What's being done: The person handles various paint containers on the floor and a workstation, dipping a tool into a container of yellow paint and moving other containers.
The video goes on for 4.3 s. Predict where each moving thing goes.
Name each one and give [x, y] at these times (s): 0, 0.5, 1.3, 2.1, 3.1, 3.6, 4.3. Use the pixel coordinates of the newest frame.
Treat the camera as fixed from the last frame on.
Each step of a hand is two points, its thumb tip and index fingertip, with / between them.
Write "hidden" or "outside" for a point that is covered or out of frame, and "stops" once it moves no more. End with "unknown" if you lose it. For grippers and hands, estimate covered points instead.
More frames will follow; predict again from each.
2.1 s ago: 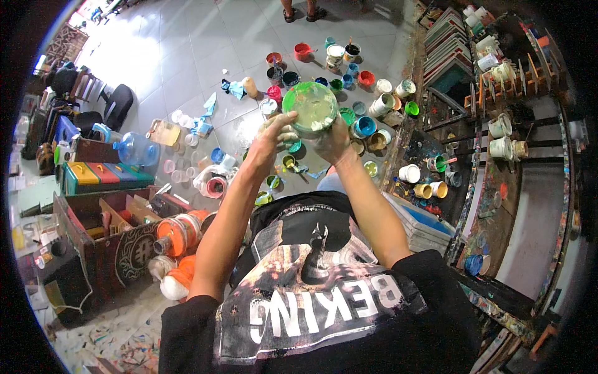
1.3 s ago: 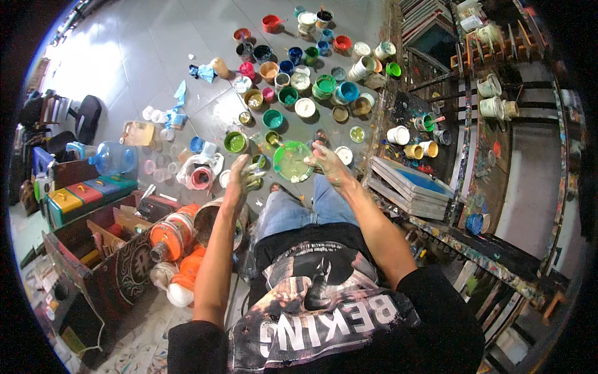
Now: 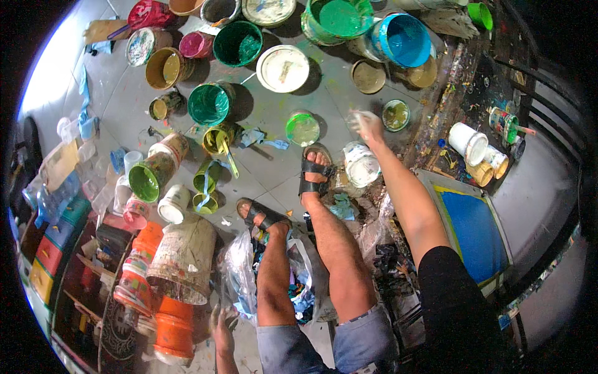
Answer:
white paint-stained bucket lid: [395, 115] [395, 115] [389, 147] [246, 198] [145, 183] [146, 185] [146, 180]
light blue cloth strip: [205, 190] [205, 190] [210, 183] [230, 222] [245, 233] [235, 224] [235, 224]
left hand: [221, 313]/[218, 305] [224, 308]/[220, 304] [210, 199]/[201, 197] [237, 251]/[232, 246] [238, 260]/[242, 257] [152, 211]/[157, 206] [146, 191]/[150, 186]
right hand: [357, 115]/[358, 111] [398, 123]/[396, 126] [411, 162]/[409, 158] [276, 212]/[283, 203] [166, 191]/[160, 188] [183, 151]/[182, 141] [244, 129]/[251, 123]

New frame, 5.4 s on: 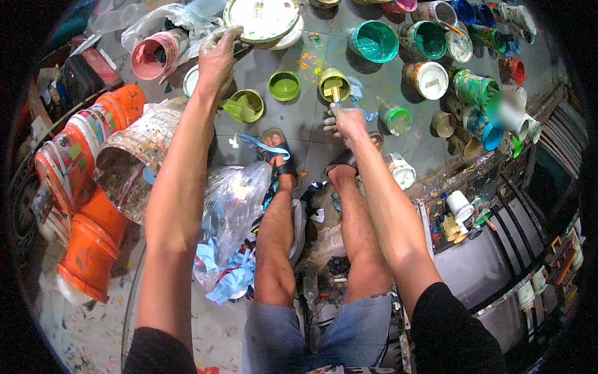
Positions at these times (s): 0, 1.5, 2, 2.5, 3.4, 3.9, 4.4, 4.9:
white paint-stained bucket lid: [263, 15] [213, 126] [188, 209] [91, 274] [279, 310] [558, 271] hidden hidden
paint-splattered bucket of green paint: [263, 21] [212, 127] [189, 202] [94, 259] [266, 261] [550, 255] hidden hidden
paint-covered spatula: [336, 97] [294, 105] stops
cup of yellow-olive paint: [334, 86] [337, 79] [407, 174] [464, 315] [457, 345] [483, 319] [487, 328] [476, 344]
left hand: [235, 39]/[239, 25] [195, 160]/[195, 151] [165, 235]/[162, 220] [95, 273]/[104, 259] [191, 297]/[187, 245] [541, 296]/[533, 262] unknown
right hand: [331, 105]/[330, 114] [341, 89]/[344, 93] [398, 182]/[396, 190] [448, 313]/[442, 299] [441, 342]/[437, 334] [467, 321]/[465, 310] [472, 330]/[471, 319] [460, 345]/[461, 333]

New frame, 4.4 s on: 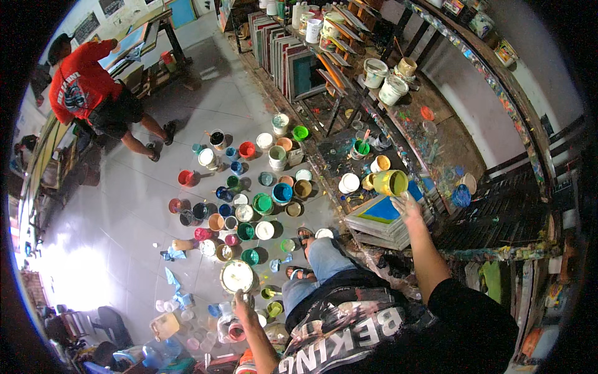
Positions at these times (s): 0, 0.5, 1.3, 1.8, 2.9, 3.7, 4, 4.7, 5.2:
green translucent lid: [287, 246] [287, 246] [287, 246] [287, 246] [287, 246] [285, 245] [285, 245] [295, 261] [291, 256]
white paint-stained bucket lid: [237, 276] [227, 279] [259, 201] [233, 331] [269, 344] [261, 331] [263, 328] [276, 326] [282, 313]
paint-splattered bucket of green paint: [239, 277] [230, 280] [264, 200] [236, 330] [271, 336] [263, 325] [265, 321] [276, 319] [280, 309]
cup of yellow-olive paint: [391, 182] [401, 193] [381, 169] [298, 222] [268, 272] stops
left hand: [238, 291]/[239, 290] [228, 298]/[229, 293] [256, 222]/[257, 220] [248, 343]/[246, 342] [271, 344]/[277, 344] [263, 331]/[268, 332] [265, 328]/[270, 329] [277, 326]/[280, 328] [283, 317]/[284, 321]
right hand: [405, 187]/[398, 189] [416, 200]/[409, 199] [394, 173]/[396, 171] [311, 213]/[311, 208] [290, 259]/[297, 257] [285, 252]/[285, 234] [285, 254]/[285, 236] [292, 255]/[294, 259] [287, 244]/[288, 256]

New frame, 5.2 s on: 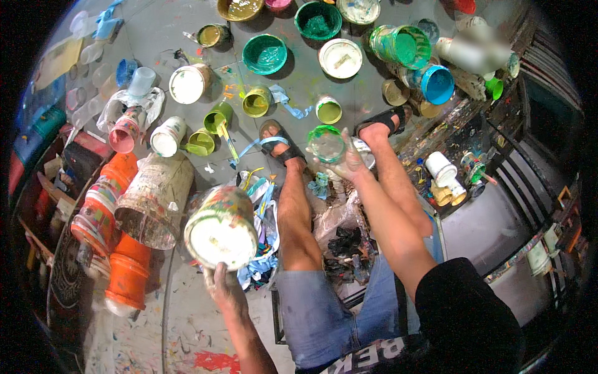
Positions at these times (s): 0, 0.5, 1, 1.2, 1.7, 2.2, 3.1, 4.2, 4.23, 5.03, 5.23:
green translucent lid: [326, 144] [449, 199] [431, 241] [421, 243] [391, 177] [388, 163] [372, 118] [353, 87] stops
white paint-stained bucket lid: [221, 241] [202, 235] [185, 233] [213, 242] [245, 231] [259, 225] [233, 213] [269, 205] [271, 205] [270, 188] [253, 185]
paint-splattered bucket of green paint: [222, 226] [203, 233] [186, 232] [214, 239] [251, 222] [266, 214] [240, 196] [274, 189] [275, 190] [276, 177] [260, 175]
left hand: [222, 265]/[213, 252] [193, 269]/[190, 262] [174, 269]/[175, 256] [196, 276]/[194, 266] [234, 270]/[227, 254] [247, 266]/[237, 251] [232, 245]/[211, 229] [266, 233]/[250, 214] [267, 233]/[252, 215] [263, 217]/[249, 199] [245, 220]/[231, 203]
right hand: [346, 128]/[320, 133] [482, 182]/[439, 162] [453, 237]/[429, 213] [442, 239]/[421, 216] [400, 169]/[386, 163] [400, 155]/[381, 151] [380, 108]/[365, 109] [368, 119]/[371, 123] [367, 124]/[370, 126] [349, 166]/[366, 158] [354, 169]/[372, 168]

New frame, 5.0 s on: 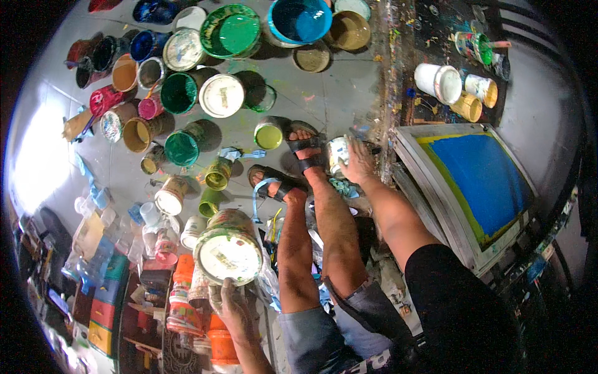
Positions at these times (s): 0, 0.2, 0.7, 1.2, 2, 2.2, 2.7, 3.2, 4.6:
white paint-stained bucket lid: [228, 257] [222, 259] [212, 273] [196, 290] [220, 298] [219, 298] [206, 290] [165, 281] [204, 305]
paint-splattered bucket of green paint: [228, 246] [223, 248] [212, 268] [196, 287] [220, 295] [219, 296] [208, 286] [186, 261] [216, 282]
clear plastic lid: hidden hidden hidden hidden hidden hidden hidden [465, 32] [381, 96]
left hand: [227, 284]/[218, 273] [226, 288]/[214, 279] [217, 305]/[215, 296] [199, 317]/[199, 311] [222, 324]/[218, 318] [221, 323]/[220, 318] [229, 318]/[217, 310] [191, 310]/[190, 296] [224, 334]/[228, 320]
right hand: [341, 158]/[352, 136] [345, 158]/[363, 141] [393, 185]/[418, 170] [388, 251]/[408, 242] [408, 245]/[417, 236] [408, 234]/[419, 221] [449, 160]/[462, 151] [453, 25]/[462, 24] [368, 105]/[380, 79]

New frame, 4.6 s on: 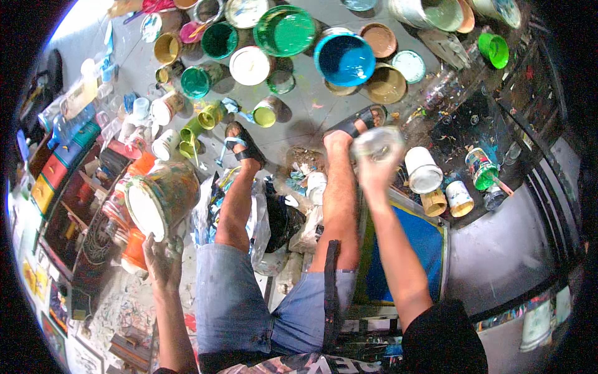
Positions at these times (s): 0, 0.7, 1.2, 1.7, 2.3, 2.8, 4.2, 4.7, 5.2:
clear tub of light olive paint: [266, 113] [266, 113] [266, 113] [266, 113] [279, 110] [269, 129] hidden hidden outside
white paint-stained bucket lid: [146, 209] [161, 240] [164, 240] [162, 234] [160, 226] [168, 214] hidden hidden hidden
paint-splattered bucket of green paint: [164, 197] [163, 233] [167, 230] [165, 224] [164, 213] [167, 207] hidden hidden hidden
clear plastic lid: [377, 146] [260, 116] [264, 113] [277, 117] [286, 115] [278, 139] outside outside outside
left hand: [148, 240]/[157, 231] [157, 254]/[160, 246] [159, 251]/[163, 244] [155, 245]/[159, 237] [153, 236]/[157, 229] [159, 232]/[159, 229] unknown
right hand: [361, 146]/[388, 134] [255, 125]/[261, 107] [259, 123]/[264, 100] [279, 110]/[291, 113] [275, 95]/[278, 105] [268, 113]/[270, 120] unknown

